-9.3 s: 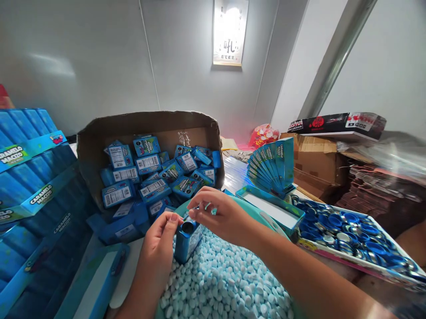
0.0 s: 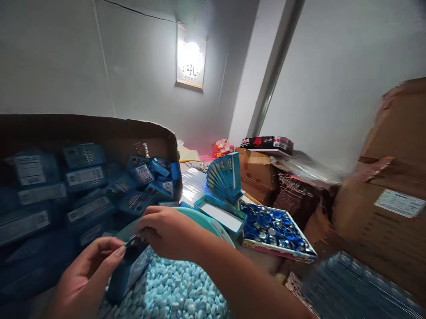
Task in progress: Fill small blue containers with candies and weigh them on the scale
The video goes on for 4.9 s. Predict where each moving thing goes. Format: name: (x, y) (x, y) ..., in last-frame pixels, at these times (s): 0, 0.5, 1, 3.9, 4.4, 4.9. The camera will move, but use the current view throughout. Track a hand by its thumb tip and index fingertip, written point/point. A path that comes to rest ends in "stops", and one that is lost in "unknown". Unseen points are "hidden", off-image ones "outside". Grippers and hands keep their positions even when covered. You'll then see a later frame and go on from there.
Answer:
right hand: (144, 231)/(132, 241) (148, 231)/(136, 242) (147, 231)/(134, 244) (150, 231)/(142, 240) (146, 230)/(139, 237) (148, 234)/(142, 243)

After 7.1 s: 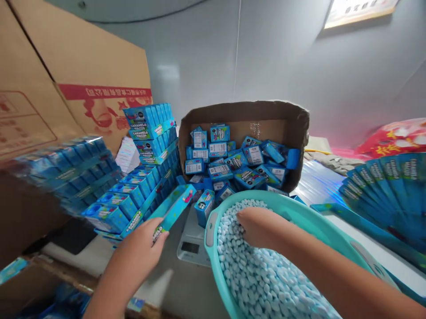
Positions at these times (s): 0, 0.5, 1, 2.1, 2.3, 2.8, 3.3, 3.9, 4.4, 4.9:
empty blue cardboard display tray: (166, 215) (108, 186) (120, 184) (116, 189) stops
white digital scale: (194, 239) (194, 239) (194, 239) (195, 234) (194, 233) (195, 245) (194, 254) (192, 253) (195, 248) (195, 248)
handful of light blue candies: hidden hidden hidden (246, 230) (246, 223) (241, 220) (231, 212) (205, 216) hidden hidden
left hand: (163, 230)/(165, 227) (113, 198)/(118, 192) (131, 190)/(132, 178) (201, 198)/(203, 204) (203, 201)/(205, 205) (201, 207)/(201, 212) (202, 215)/(199, 219) (193, 197)/(194, 198) (193, 198)/(194, 199) (195, 202)/(195, 203)
right hand: (250, 237)/(246, 235) (247, 239)/(247, 238) (237, 240)/(231, 229) (251, 232)/(245, 234) (247, 224)/(244, 229) (239, 219)/(237, 224) (217, 211)/(215, 212) (198, 218)/(188, 205) (232, 237)/(234, 228) (238, 224)/(243, 231)

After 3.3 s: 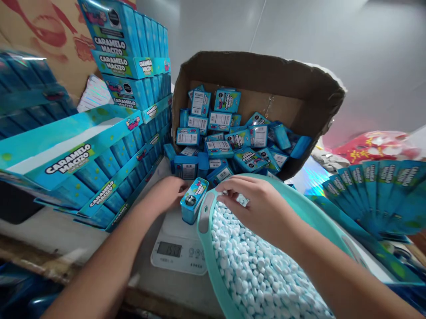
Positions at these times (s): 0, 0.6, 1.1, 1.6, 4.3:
handful of light blue candies: (238, 198) (204, 200) hidden hidden hidden
left hand: (193, 193)/(189, 197) (185, 173)/(185, 174) (184, 174)/(184, 174) (185, 178)/(184, 178) (188, 176)/(186, 176)
right hand: (221, 195)/(216, 196) (193, 200)/(182, 183) (227, 222)/(229, 212) (237, 210)/(243, 219) (228, 203)/(216, 201)

